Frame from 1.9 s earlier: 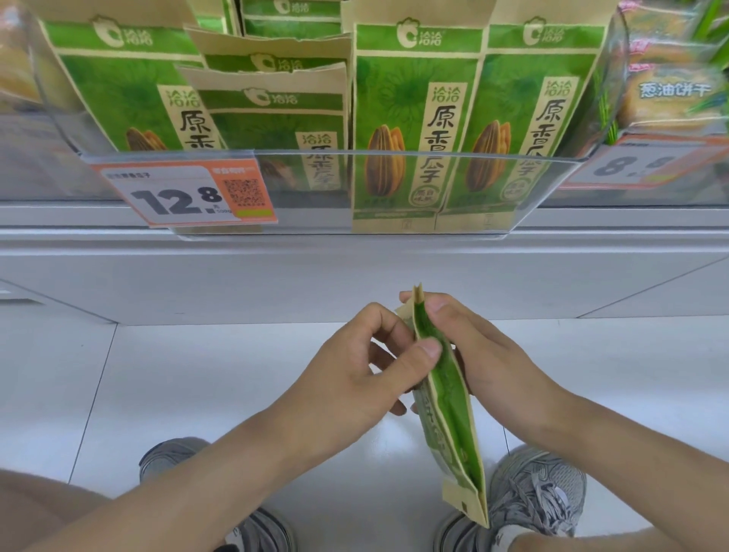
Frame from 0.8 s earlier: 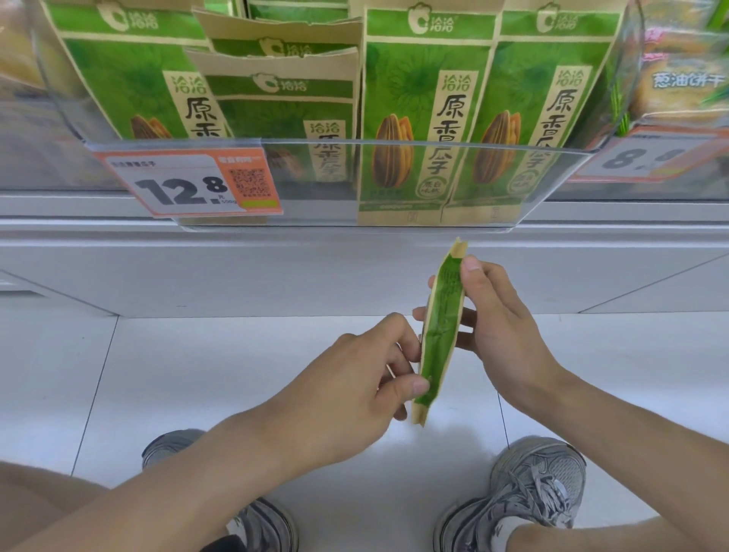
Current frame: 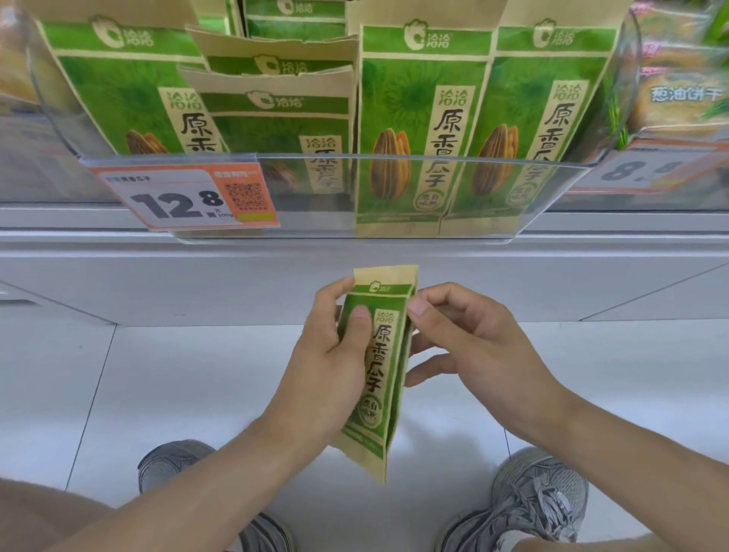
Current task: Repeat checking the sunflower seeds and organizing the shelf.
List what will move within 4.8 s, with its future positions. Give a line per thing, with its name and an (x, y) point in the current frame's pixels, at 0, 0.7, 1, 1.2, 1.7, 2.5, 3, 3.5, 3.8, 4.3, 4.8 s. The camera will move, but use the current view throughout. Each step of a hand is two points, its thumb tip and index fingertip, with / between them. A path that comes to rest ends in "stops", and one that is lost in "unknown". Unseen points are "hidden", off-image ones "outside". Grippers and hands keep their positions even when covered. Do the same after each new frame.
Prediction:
green sunflower seed packet: (377, 366) (395, 398) (397, 398) (381, 373) (365, 361) (388, 365) (382, 332) (377, 329) (333, 343) (369, 276) hidden
left hand: (366, 299)/(375, 275) (386, 307)/(441, 362) (386, 311)/(443, 364) (370, 290)/(422, 320) (343, 280)/(406, 338) (369, 302)/(386, 308) (361, 339)/(371, 335) (354, 332)/(333, 307) (378, 328)/(357, 332) (373, 257)/(371, 258) (204, 34)/(228, 26)
right hand: (415, 307)/(401, 319) (418, 314)/(416, 329) (416, 312)/(413, 334) (383, 364)/(388, 334) (375, 412)/(351, 322) (410, 325)/(405, 339) (404, 382)/(393, 340) (417, 379)/(402, 344) (346, 438)/(350, 383) (397, 316)/(397, 256) unknown

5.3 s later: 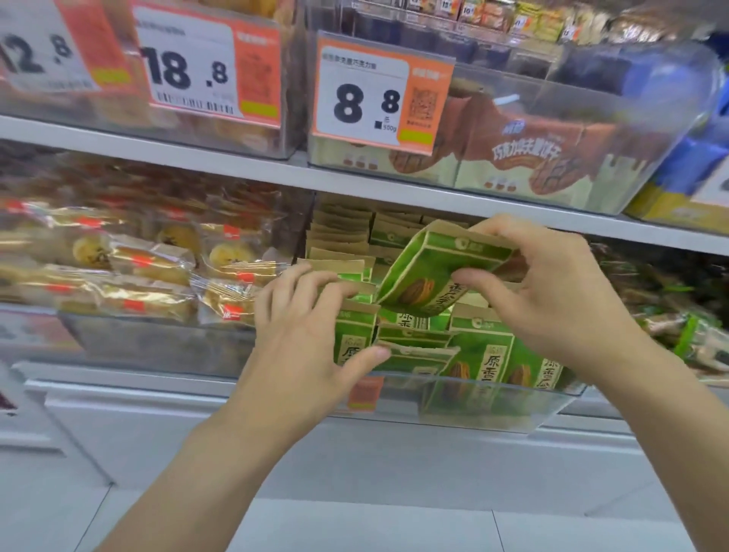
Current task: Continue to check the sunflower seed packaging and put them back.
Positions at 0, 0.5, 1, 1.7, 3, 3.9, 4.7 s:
green sunflower seed packet: (439, 273) (420, 295) (410, 306) (418, 324) stops
green sunflower seed packet: (408, 319) (408, 319) (408, 319) (408, 319) outside (386, 503) outside
left hand: (393, 345)/(364, 288) (396, 349)/(370, 291) (407, 347)/(381, 282) (413, 340)/(399, 318) (468, 471)/(458, 490) (385, 526)/(386, 505) (505, 543)/outside
right hand: (452, 272)/(455, 251) (435, 292)/(428, 273) (420, 302)/(412, 299) (406, 280)/(406, 247) (515, 481)/(501, 492) outside/(400, 527) (508, 550)/(470, 452)

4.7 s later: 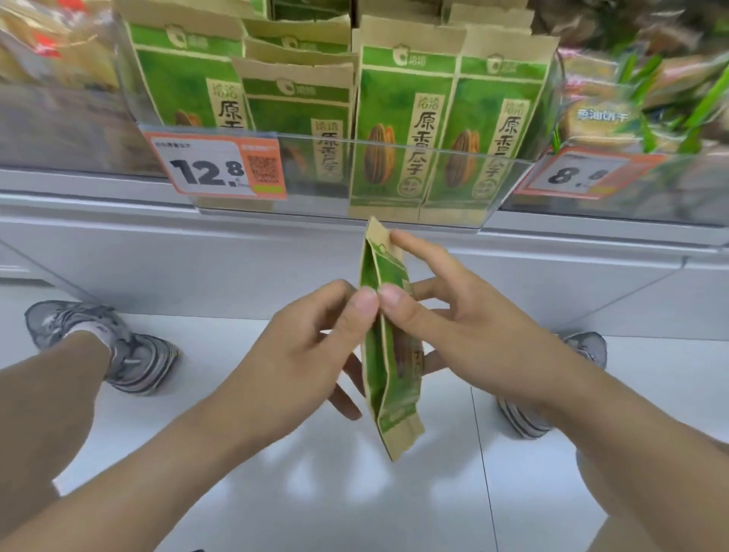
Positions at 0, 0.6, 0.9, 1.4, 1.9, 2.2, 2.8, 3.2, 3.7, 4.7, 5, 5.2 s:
green sunflower seed packet: (390, 339) (377, 344) (381, 338) (375, 301) (369, 298) (363, 294) (359, 321) (352, 357) (346, 346) (348, 312) (373, 315) (376, 313)
left hand: (386, 291)/(383, 329) (360, 299)/(361, 335) (373, 294)/(366, 338) (374, 330)/(375, 365) (366, 326)/(361, 364) (352, 318)/(353, 363) (333, 323)/(348, 308) (359, 289)/(378, 270) (339, 284)/(384, 306) (320, 265)/(377, 279) (346, 290)/(363, 293) (352, 308)/(361, 293)
right hand: (385, 296)/(382, 225) (383, 277)/(352, 287) (390, 276)/(367, 292) (365, 328)/(370, 282) (378, 359)/(358, 277) (384, 363)/(371, 267) (376, 322)/(381, 291) (360, 292)/(365, 328) (345, 319)/(357, 319) (334, 362)/(370, 254) (397, 286)/(388, 296) (393, 294)/(389, 293)

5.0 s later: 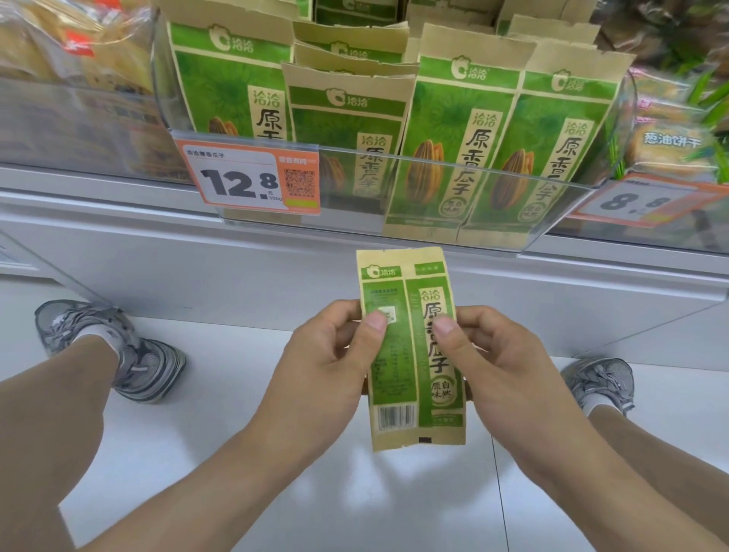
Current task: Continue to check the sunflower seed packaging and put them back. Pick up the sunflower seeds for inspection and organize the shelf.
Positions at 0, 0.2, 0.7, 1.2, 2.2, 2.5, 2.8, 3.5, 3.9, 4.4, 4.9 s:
green sunflower seed packet: (410, 347) (413, 344) (400, 340) (387, 327) (617, 52) outside outside (342, 17) (355, 38) stops
green sunflower seed packet: (357, 11) (357, 11) (357, 11) (357, 11) (357, 11) (357, 11) (357, 11) (357, 11) (357, 11) outside (451, 277)
left hand: (381, 318)/(397, 321) (386, 337)/(395, 320) (370, 329)/(381, 317) (417, 350)/(379, 293) (319, 96)/(274, 7) (346, 80)/(304, 15) (330, 76)/(302, 23) (366, 77)/outside (367, 77)/(340, 42) (337, 46)/outside (402, 204)/(407, 226)
right hand: (438, 316)/(424, 325) (434, 325)/(424, 321) (437, 415)/(414, 332) (407, 393)/(400, 319) outside/(691, 48) outside outside outside/(352, 13) outside outside (588, 166)/(565, 181)

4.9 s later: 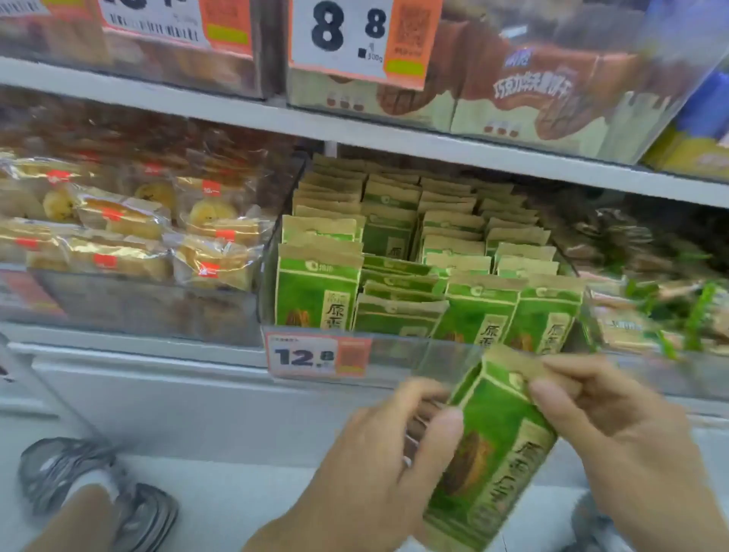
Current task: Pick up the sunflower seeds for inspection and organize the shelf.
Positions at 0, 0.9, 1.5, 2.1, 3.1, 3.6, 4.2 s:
green sunflower seed packet: (490, 453) (449, 527) (440, 509) (424, 492) (450, 544) (460, 519) (450, 502)
left hand: (455, 403)/(452, 411) (436, 490)/(429, 493) (427, 525)/(425, 483) (416, 505)/(409, 472) (420, 463)/(419, 495) (481, 537)/outside (474, 548)/outside
right hand: (577, 371)/(560, 370) (451, 491)/(442, 479) outside/(446, 477) outside/(431, 449) (442, 462)/(422, 473) (455, 432)/(439, 464) (448, 423)/(429, 448)

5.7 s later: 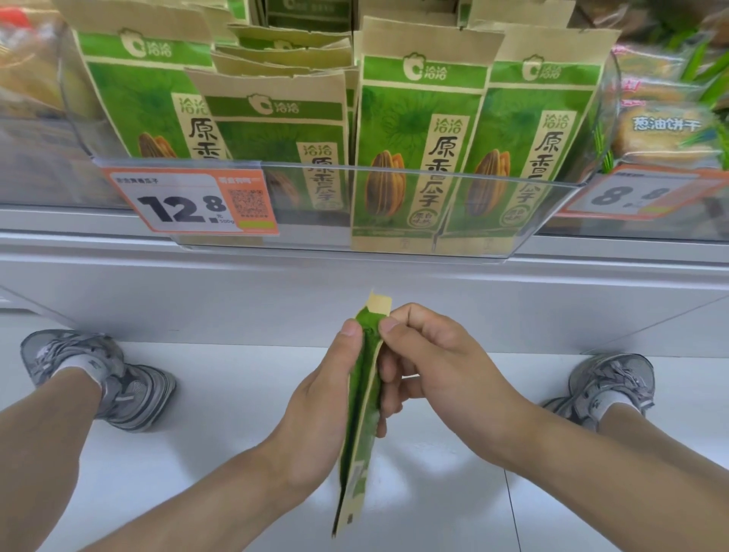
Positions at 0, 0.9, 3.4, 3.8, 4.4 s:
green sunflower seed packet: (362, 410) (323, 353) outside outside outside
left hand: (356, 320)/(395, 388) (290, 272)/(367, 308) (259, 128)/(203, 35) (240, 109)/(231, 68) (220, 100)/(232, 82)
right hand: (382, 323)/(384, 354) (327, 446)/(326, 311) (708, 109)/outside outside outside

